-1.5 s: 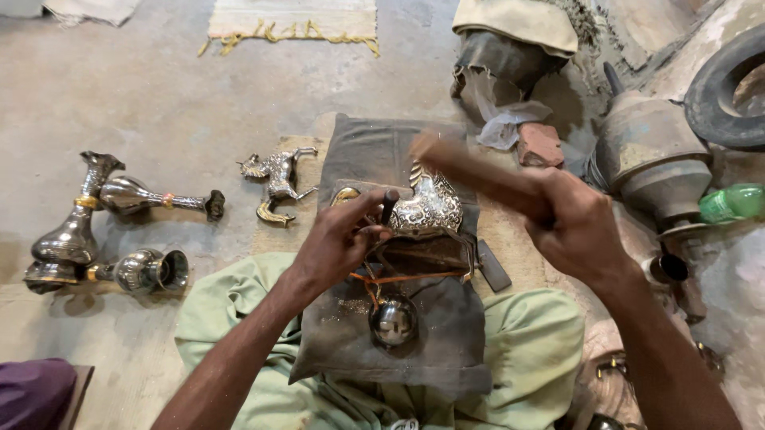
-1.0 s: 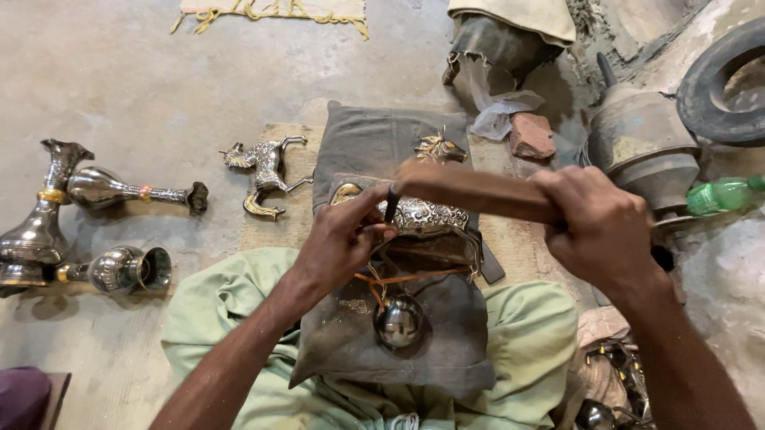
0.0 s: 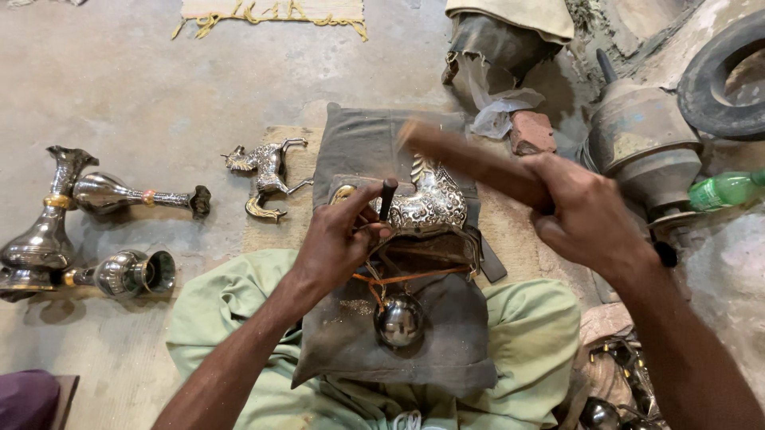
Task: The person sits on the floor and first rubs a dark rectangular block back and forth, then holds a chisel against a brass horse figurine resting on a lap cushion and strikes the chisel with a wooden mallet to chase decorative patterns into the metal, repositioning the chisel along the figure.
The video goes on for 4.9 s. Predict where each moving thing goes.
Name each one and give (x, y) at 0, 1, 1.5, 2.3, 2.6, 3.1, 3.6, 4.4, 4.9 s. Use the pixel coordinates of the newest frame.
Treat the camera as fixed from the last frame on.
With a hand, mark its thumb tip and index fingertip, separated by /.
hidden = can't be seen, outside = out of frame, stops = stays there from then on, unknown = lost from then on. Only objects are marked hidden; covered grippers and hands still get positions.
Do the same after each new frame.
wooden mallet stick: (478, 165) (472, 149) (471, 149) (451, 184) (454, 182) (454, 174) (456, 198) (444, 236) (522, 244)
small dark metal chisel: (386, 199) (377, 199) (374, 200) (371, 202) (369, 201) (369, 202) (339, 194) (320, 171) (369, 168)
left hand: (387, 228)/(390, 186) (366, 225)/(376, 186) (371, 229)/(376, 187) (371, 230)/(371, 188) (370, 231)/(370, 191) (372, 233)/(368, 195) (357, 223)/(355, 185) (326, 193)/(317, 156) (382, 204)/(379, 160)
right hand: (534, 212)/(526, 163) (524, 212)/(510, 167) (523, 211)/(507, 177) (520, 219)/(509, 177) (520, 214)/(504, 178) (517, 212)/(503, 176) (511, 237)/(503, 205) (439, 305)/(449, 272) (495, 293)/(509, 267)

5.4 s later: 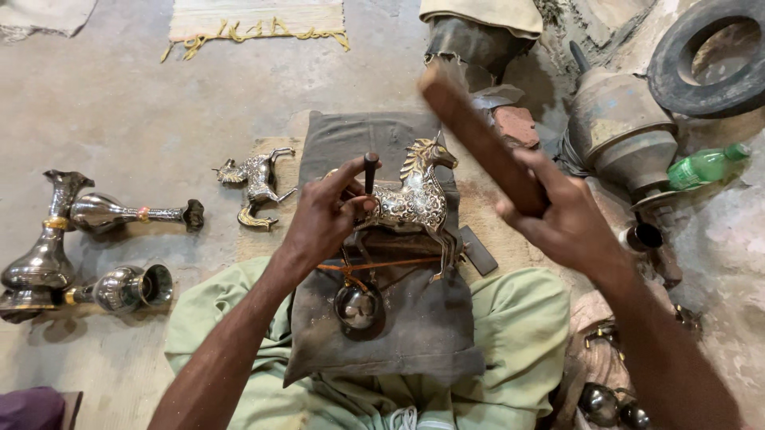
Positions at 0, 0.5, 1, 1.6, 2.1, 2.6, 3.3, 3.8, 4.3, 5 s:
wooden mallet stick: (484, 143) (504, 167) (516, 234) (531, 251) (527, 263) (508, 236) (516, 226) (546, 212) stops
small dark metal chisel: (369, 176) (344, 161) (391, 238) (467, 363) (424, 202) (424, 207) (433, 196) stops
left hand: (368, 200)/(375, 159) (361, 188)/(353, 147) outside (375, 393)/(432, 381) (406, 218)/(428, 184) (396, 221)/(433, 187) (414, 214)/(436, 183) stops
right hand: (497, 209)/(507, 151) (528, 227)/(537, 174) (507, 290)/(523, 263) (503, 320)/(520, 279) (523, 322)/(552, 281) (534, 280)/(565, 234) (529, 273)/(566, 228) (532, 272)/(570, 223) (530, 269)/(559, 223) (528, 265)/(557, 221)

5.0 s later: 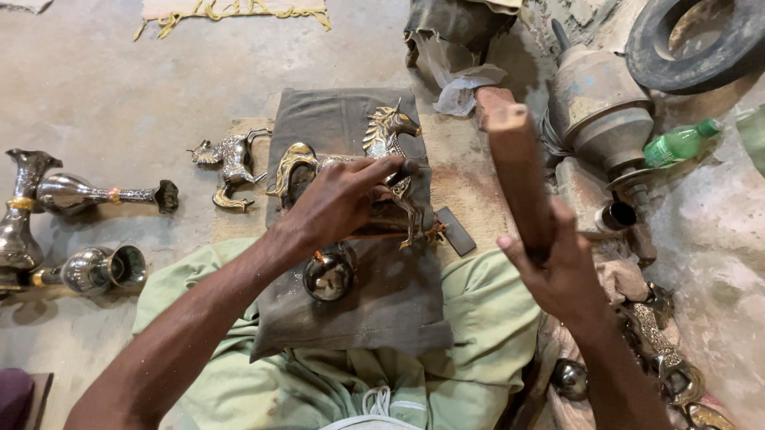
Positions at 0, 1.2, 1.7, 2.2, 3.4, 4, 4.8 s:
wooden mallet stick: (522, 185) (527, 189) (517, 192) (479, 204) (481, 201) (562, 206) (484, 208)
right hand: (502, 241)/(530, 197) (501, 244)/(528, 201) (503, 248)/(531, 207) (503, 253)/(534, 205) (508, 242)/(533, 210) (522, 250)/(545, 226) (532, 244)/(544, 214)

